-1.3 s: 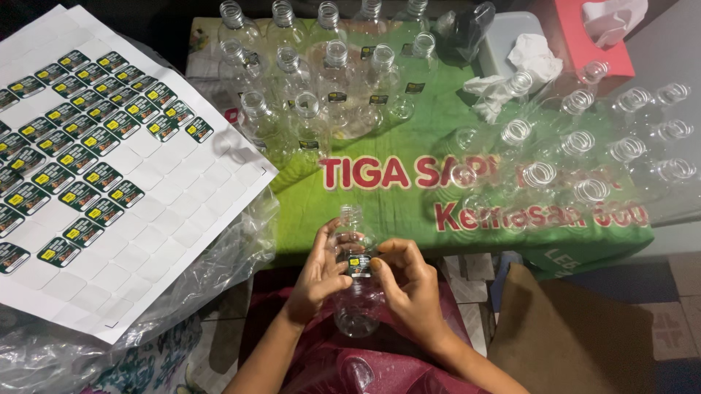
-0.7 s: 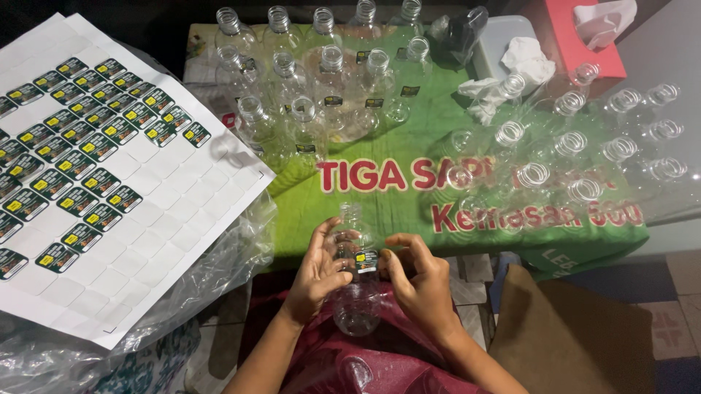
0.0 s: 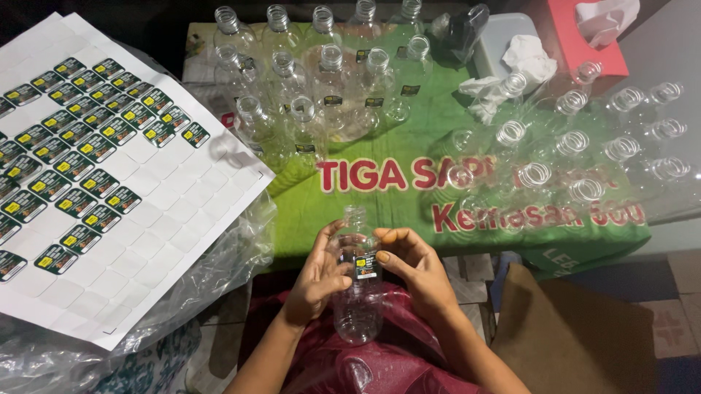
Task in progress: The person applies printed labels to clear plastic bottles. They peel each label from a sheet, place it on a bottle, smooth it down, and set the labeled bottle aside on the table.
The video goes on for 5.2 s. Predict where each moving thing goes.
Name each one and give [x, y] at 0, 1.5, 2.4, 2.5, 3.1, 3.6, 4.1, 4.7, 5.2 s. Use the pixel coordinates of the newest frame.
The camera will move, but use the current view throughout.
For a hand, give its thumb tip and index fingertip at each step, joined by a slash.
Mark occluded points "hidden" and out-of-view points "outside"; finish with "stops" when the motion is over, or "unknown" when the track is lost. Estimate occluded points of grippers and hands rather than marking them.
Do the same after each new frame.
clear plastic bottle: [358, 276] [374, 164] [360, 134] stops
clear plastic bottle: [503, 202] [503, 202] [503, 202] [503, 202] [502, 201] [402, 207] [330, 205] [321, 206] [321, 206]
left hand: [347, 283]/[347, 220] [348, 210]/[339, 178] [357, 208]/[348, 180] [363, 208]/[354, 180] [491, 226]/[481, 178] [410, 238]/[386, 197] [343, 226]/[304, 188] [81, 293]/[3, 311] [72, 282]/[52, 272]
right hand: [382, 256]/[385, 241] [353, 184]/[384, 144] [428, 230]/[459, 215] [462, 232]/[495, 225] [473, 225]/[512, 217] [398, 244]/[423, 212] [331, 231]/[339, 190] [234, 276]/[221, 262] [100, 271]/[85, 252]

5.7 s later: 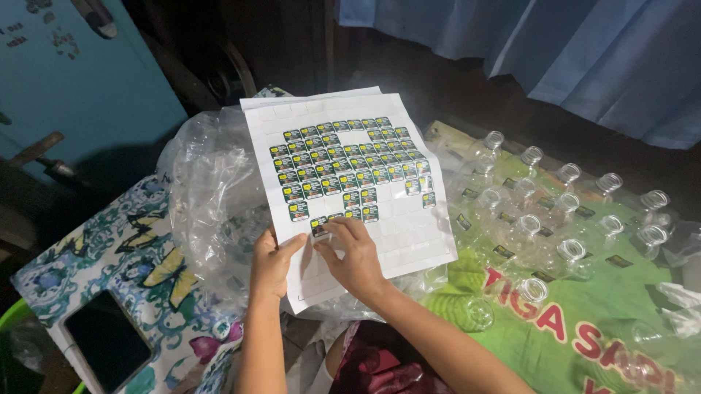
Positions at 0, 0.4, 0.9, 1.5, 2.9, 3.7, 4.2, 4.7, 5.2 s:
right hand: [319, 244]/[327, 226] [322, 238]/[328, 213] [322, 238]/[322, 216] [324, 237]/[323, 221] [332, 234]/[333, 220] [320, 230]/[323, 220] [329, 235]/[336, 227] [325, 274]/[332, 267] [311, 213]/[306, 202]

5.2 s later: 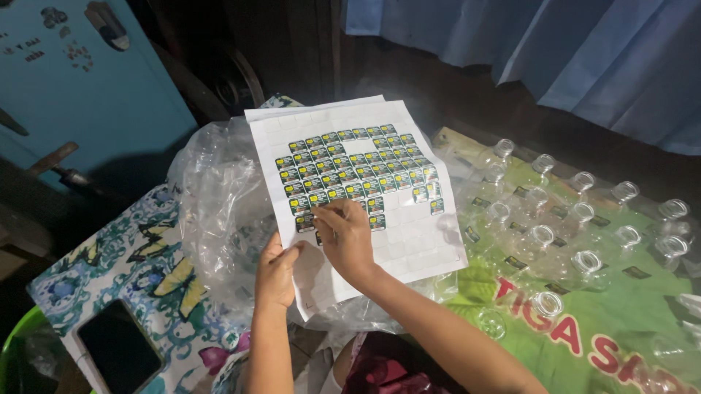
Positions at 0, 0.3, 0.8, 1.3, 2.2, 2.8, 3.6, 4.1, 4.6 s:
clear plastic bottle: [517, 317] [517, 317] [517, 317] [517, 317] [517, 317] [517, 317] [518, 311] [525, 370] [531, 377]
white sheet of printed labels: [357, 199] [358, 200] [357, 197] [346, 189] stops
small dark green and yellow label: [305, 222] [305, 222] [306, 225] [362, 267] [487, 359] [507, 368] [543, 367] [562, 381] [527, 380]
left hand: [299, 248]/[298, 224] [301, 248]/[300, 223] [298, 247]/[298, 220] [331, 260]/[310, 240] [498, 358]/[495, 351] [517, 371]/[518, 363] [533, 335]/[521, 279] [534, 347]/[527, 312] [526, 353]/[526, 318]
right hand: [317, 221]/[313, 210] [316, 220]/[315, 214] [322, 227]/[319, 221] [383, 268]/[387, 262] [526, 372]/[530, 362] [537, 382]/[534, 381] [574, 384]/[567, 377] outside/[595, 388] [561, 393]/outside

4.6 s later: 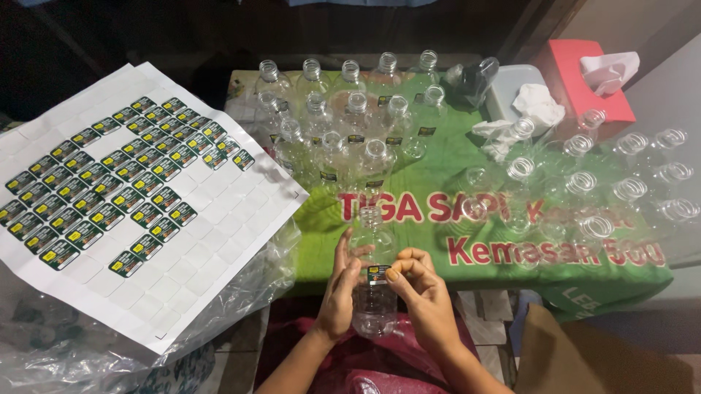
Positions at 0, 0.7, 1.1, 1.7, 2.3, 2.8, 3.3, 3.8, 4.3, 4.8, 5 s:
clear plastic bottle: [373, 275] [375, 278] [374, 278] [374, 279] [372, 278] [369, 276] [364, 275] [375, 282] [372, 282] [371, 247] [417, 219]
small dark green and yellow label: [379, 275] [381, 275] [380, 276] [378, 276] [378, 276] [375, 271] [369, 266] [380, 277] [374, 272] [373, 250] [415, 224]
left hand: [354, 262]/[350, 229] [359, 266]/[353, 231] [360, 268]/[353, 232] [362, 269]/[353, 232] [363, 268]/[351, 234] [359, 266]/[345, 234] [352, 261]/[338, 233] [364, 271]/[354, 237] [355, 266]/[351, 236] [343, 237]/[342, 207] [365, 232]/[361, 208]
right hand: [390, 276]/[391, 278] [392, 276]/[393, 280] [392, 277]/[392, 281] [391, 277]/[390, 281] [390, 278]/[389, 282] [393, 276]/[388, 277] [402, 272]/[389, 266] [397, 272]/[401, 257] [392, 285]/[397, 265] [364, 285]/[380, 233] [392, 243]/[421, 207]

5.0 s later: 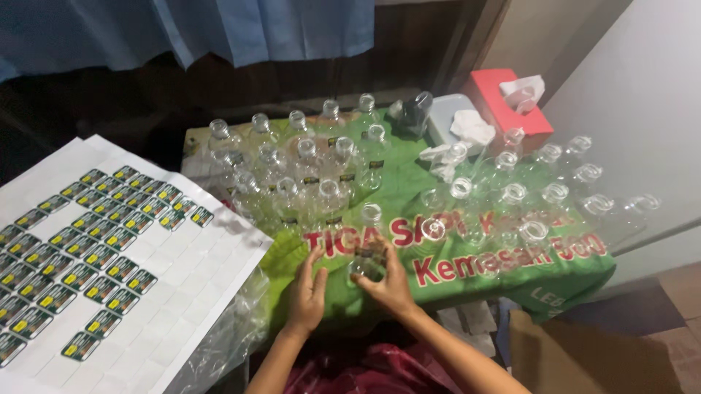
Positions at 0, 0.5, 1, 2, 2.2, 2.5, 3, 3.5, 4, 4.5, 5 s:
clear plastic bottle: [369, 247] [375, 206] [367, 197] [358, 194] stops
white sheet of printed labels: [93, 274] [93, 274] [93, 274] [93, 274] [93, 274] [83, 283] [86, 285] [88, 287] stops
small dark green and yellow label: [367, 253] [372, 212] [364, 203] [357, 204] stops
left hand: [324, 269]/[317, 246] [337, 271]/[327, 253] [335, 272]/[325, 254] [166, 350]/[148, 347] outside [66, 377]/[51, 378] [66, 377]/[43, 363] stops
right hand: [352, 275]/[373, 235] [360, 225]/[382, 194] [355, 220]/[376, 188] [244, 303]/[238, 286] [182, 327]/[173, 312] [118, 351]/[113, 336] [83, 360]/[66, 339] [71, 360]/[52, 345] [69, 363]/[58, 347] stops

